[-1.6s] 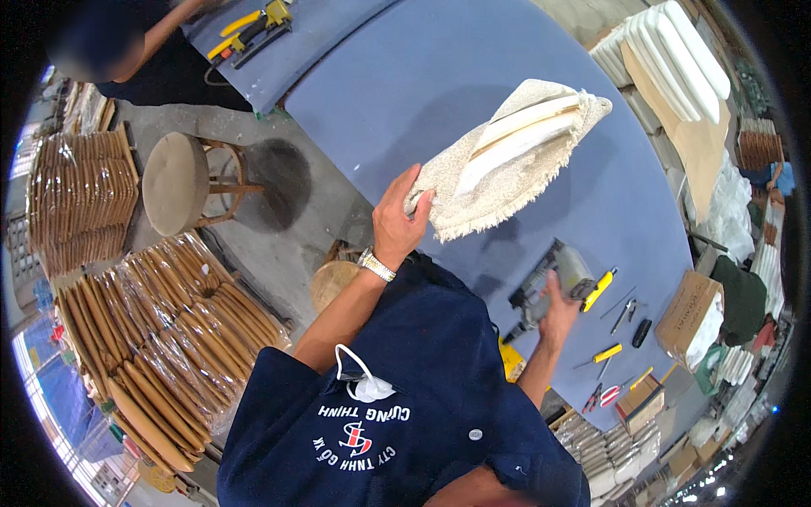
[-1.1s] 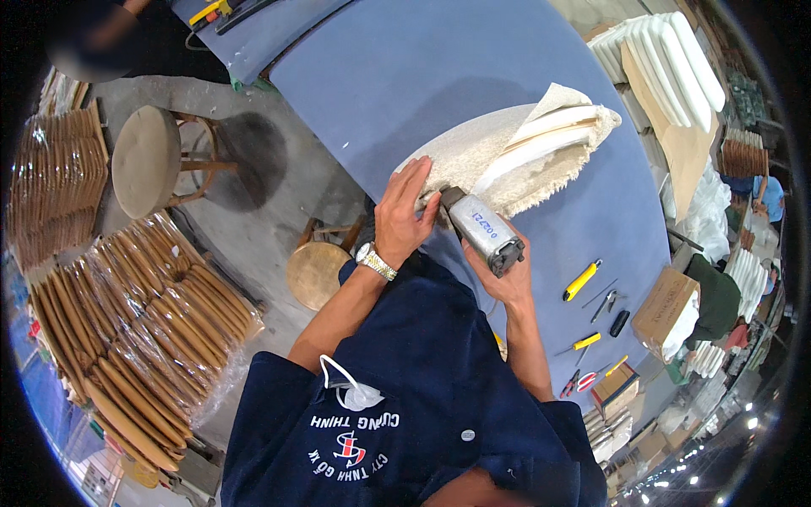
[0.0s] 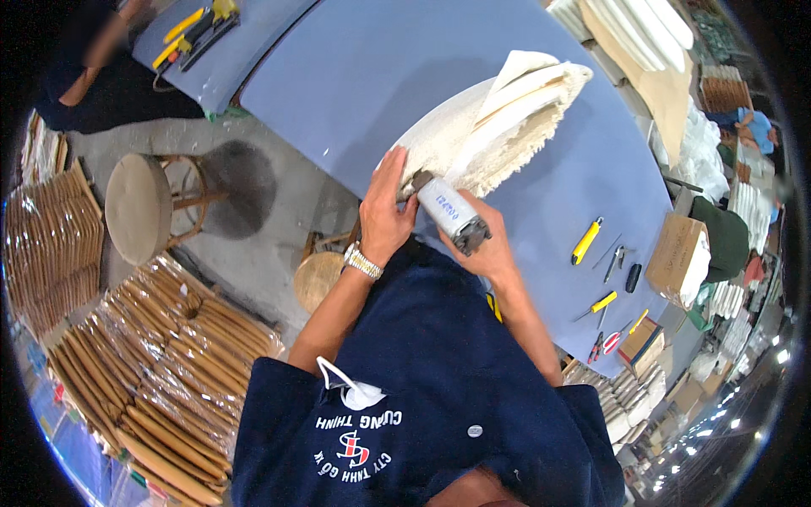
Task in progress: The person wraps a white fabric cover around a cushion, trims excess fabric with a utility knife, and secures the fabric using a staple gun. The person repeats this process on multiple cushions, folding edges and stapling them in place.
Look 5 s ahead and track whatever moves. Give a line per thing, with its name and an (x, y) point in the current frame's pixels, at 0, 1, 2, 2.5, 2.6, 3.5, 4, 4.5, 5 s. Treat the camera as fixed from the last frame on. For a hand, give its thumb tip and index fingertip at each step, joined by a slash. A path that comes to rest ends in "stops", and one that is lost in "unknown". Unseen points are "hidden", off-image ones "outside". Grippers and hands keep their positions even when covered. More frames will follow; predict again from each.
cream fabric-covered cushion: (488, 129) (485, 152) (454, 198) (466, 232) (466, 234) (467, 214) (489, 209) (500, 214) (493, 212)
silver pneumatic staple gun: (450, 212) (546, 260) stops
left hand: (416, 197)/(404, 150) (419, 228)/(432, 180) (348, 267)/(353, 207) (497, 236)/(518, 187) (502, 229)/(532, 189) (486, 247)/(523, 207) (490, 226)/(535, 202) (486, 215)/(536, 204) (524, 208)/(533, 174)
right hand: (443, 231)/(448, 202) (556, 136)/(572, 123) (547, 173)/(536, 167) (533, 218)/(522, 209) (528, 219)/(519, 210) (535, 233)/(519, 247) (526, 227)/(508, 229) (523, 218)/(502, 223) (524, 213)/(509, 214)

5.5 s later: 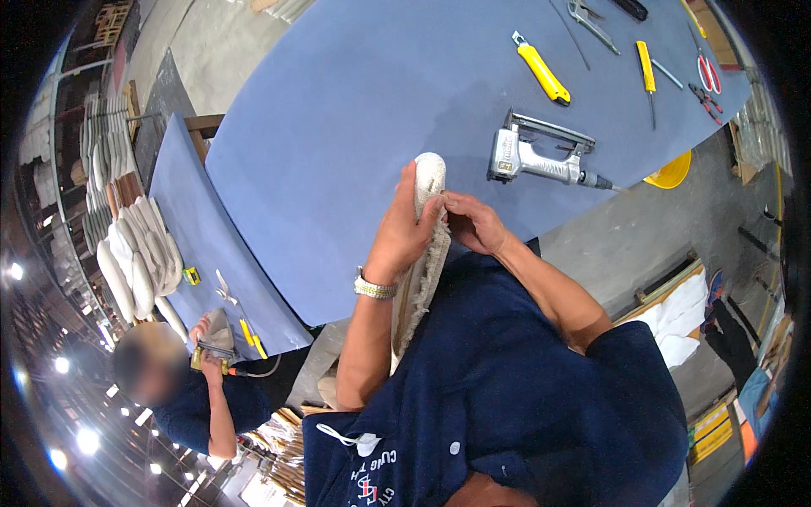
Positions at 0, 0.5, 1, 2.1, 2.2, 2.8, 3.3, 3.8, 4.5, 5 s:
silver pneumatic staple gun: (539, 153) (535, 151) (495, 214) (480, 218) (482, 219) (493, 229) (500, 231) (495, 234) (491, 230) (480, 233)
left hand: (440, 201)/(410, 164) (447, 196)/(410, 164) (444, 203)/(409, 167) (452, 219)/(416, 169) (452, 225)/(414, 169) (448, 223)/(414, 184) (452, 226)/(420, 181) (445, 223)/(420, 182) (439, 222)/(417, 171) (441, 234)/(413, 193)
right hand: (446, 197)/(430, 202) (533, 173)/(528, 132) (497, 238)/(482, 184) (482, 241)/(464, 191) (482, 239)/(464, 193) (493, 246)/(477, 198) (499, 250)/(484, 204) (493, 248)/(477, 207) (491, 248)/(474, 210) (480, 246)/(464, 208)

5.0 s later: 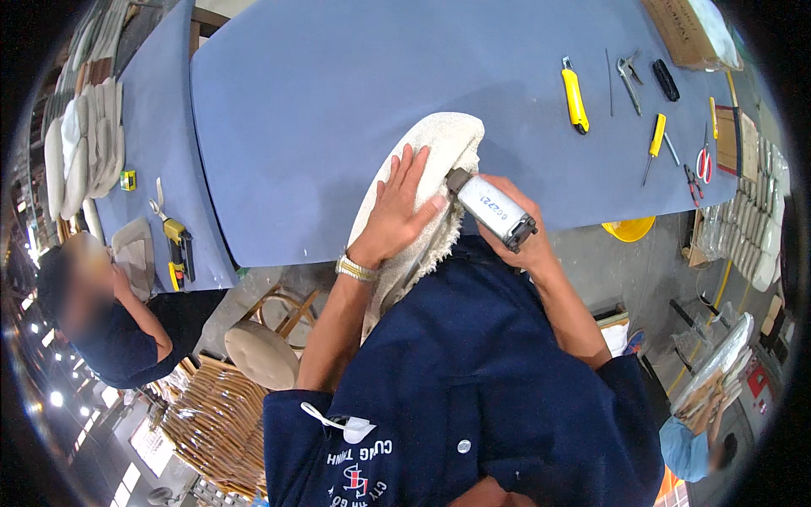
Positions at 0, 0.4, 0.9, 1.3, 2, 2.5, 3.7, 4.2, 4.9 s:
cream fabric-covered cushion: (413, 215) (412, 203) (415, 202) (413, 202) (414, 202) (409, 209) (413, 200) (411, 201) (434, 180)
silver pneumatic staple gun: (490, 208) (491, 217) (487, 221) (482, 230) (481, 234) (464, 223) (463, 239) (463, 249) (495, 179)
left hand: (437, 199)/(420, 150) (438, 208)/(410, 154) (438, 213)/(415, 156) (431, 216)/(411, 157) (432, 213)/(415, 156) (421, 228)/(391, 165) (413, 227)/(392, 175) (416, 224)/(393, 176) (452, 177)/(434, 118)
right hand: (478, 222)/(477, 180) (478, 229)/(479, 184) (477, 234)/(473, 189) (472, 240)/(467, 194) (470, 250)/(465, 201) (455, 236)/(452, 192) (453, 253)/(445, 207) (455, 260)/(445, 217) (485, 201)/(483, 154)

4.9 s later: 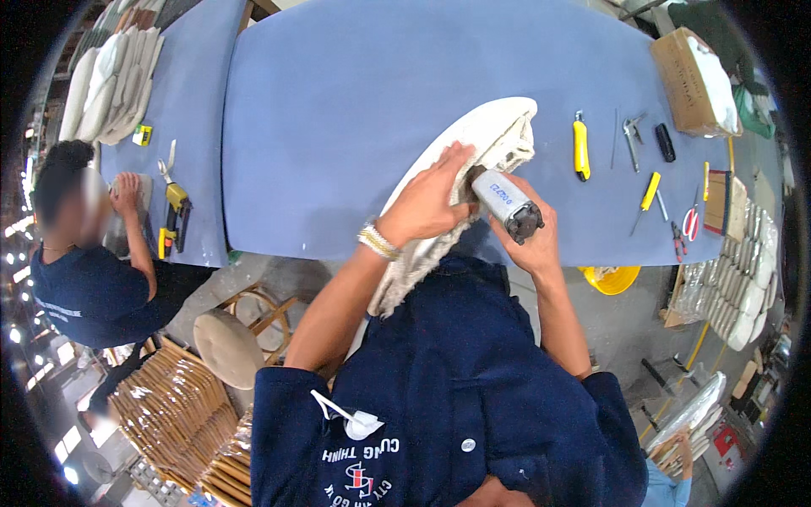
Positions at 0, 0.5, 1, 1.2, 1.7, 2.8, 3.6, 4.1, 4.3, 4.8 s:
silver pneumatic staple gun: (504, 203) (509, 206) (503, 218) (505, 215) (500, 220) (494, 236) (495, 234) (492, 241) (489, 250) (483, 253)
left hand: (465, 197)/(459, 141) (458, 204)/(440, 150) (451, 210)/(435, 156) (451, 209)/(434, 155) (446, 213)/(438, 156) (448, 212)/(436, 158) (443, 234)/(419, 180) (438, 236)/(421, 182) stops
right hand: (492, 222)/(497, 179) (495, 219)/(498, 177) (496, 230)/(493, 186) (496, 229)/(493, 183) (492, 234)/(487, 190) (485, 250)/(479, 206) (486, 246)/(485, 209) (481, 252)/(479, 211) (481, 258)/(477, 220) (475, 264)/(473, 222)

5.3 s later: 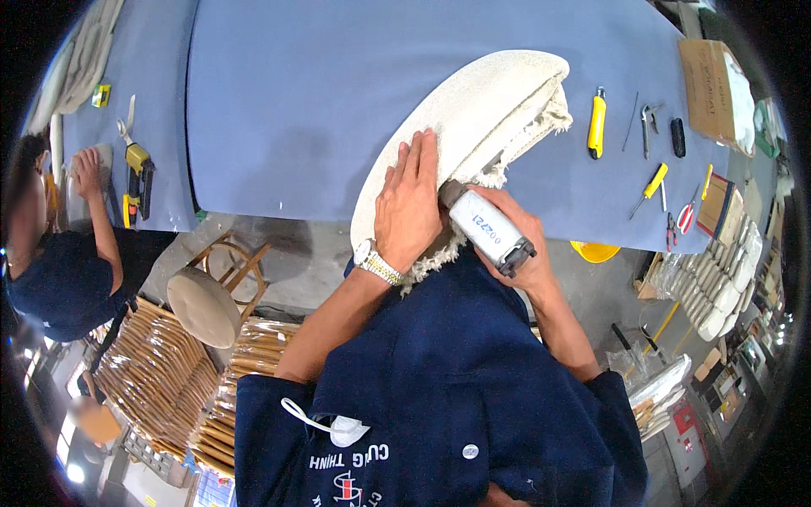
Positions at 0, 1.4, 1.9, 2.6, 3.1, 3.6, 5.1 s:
cream fabric-covered cushion: (456, 151) (446, 129) stops
silver pneumatic staple gun: (487, 227) (484, 209) (487, 217) (485, 224) (473, 222) (471, 235) (464, 246)
left hand: (429, 193)/(420, 129) (432, 199)/(395, 136) (432, 201)/(398, 135) (432, 200)/(402, 133) (429, 227)/(390, 143) (418, 222)/(383, 158) (426, 221)/(393, 153)
right hand: (470, 237)/(472, 187) (478, 225)/(463, 169) (480, 235)/(461, 180) (477, 240)/(457, 185) (465, 233)/(450, 183) (464, 251)/(451, 196) (458, 261)/(441, 211)

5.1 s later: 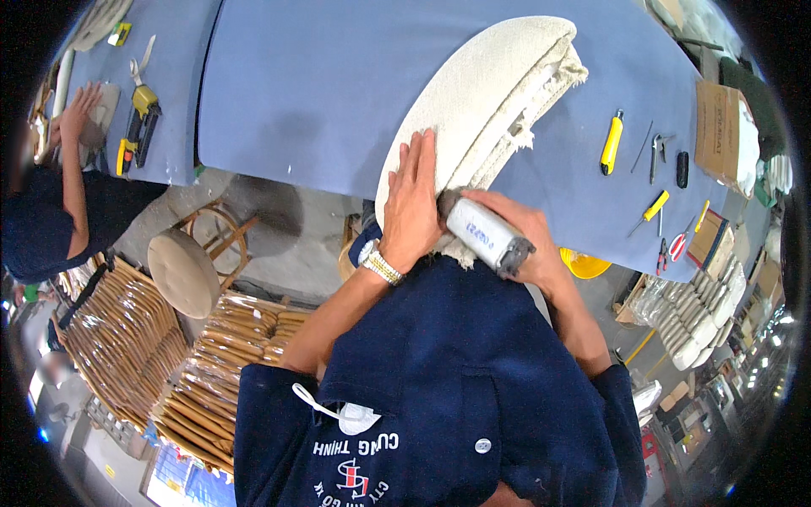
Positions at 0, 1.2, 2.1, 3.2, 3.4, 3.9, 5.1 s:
cream fabric-covered cushion: (476, 123) (473, 125) (465, 108) (463, 120) (464, 116) (461, 117) (454, 125)
silver pneumatic staple gun: (485, 233) (480, 244) (457, 231) (451, 252) stops
left hand: (443, 206)/(427, 131) (434, 224)/(409, 155) (429, 224)/(398, 160) (397, 225)/(383, 172) (397, 225)/(386, 173) (404, 226)/(389, 174) (419, 226)/(383, 177)
right hand: (476, 248)/(468, 195) (469, 254)/(466, 202) (451, 246)/(446, 202) (445, 266)/(437, 213) (443, 265)/(435, 211) (442, 258)/(434, 209) (443, 269)/(433, 216)

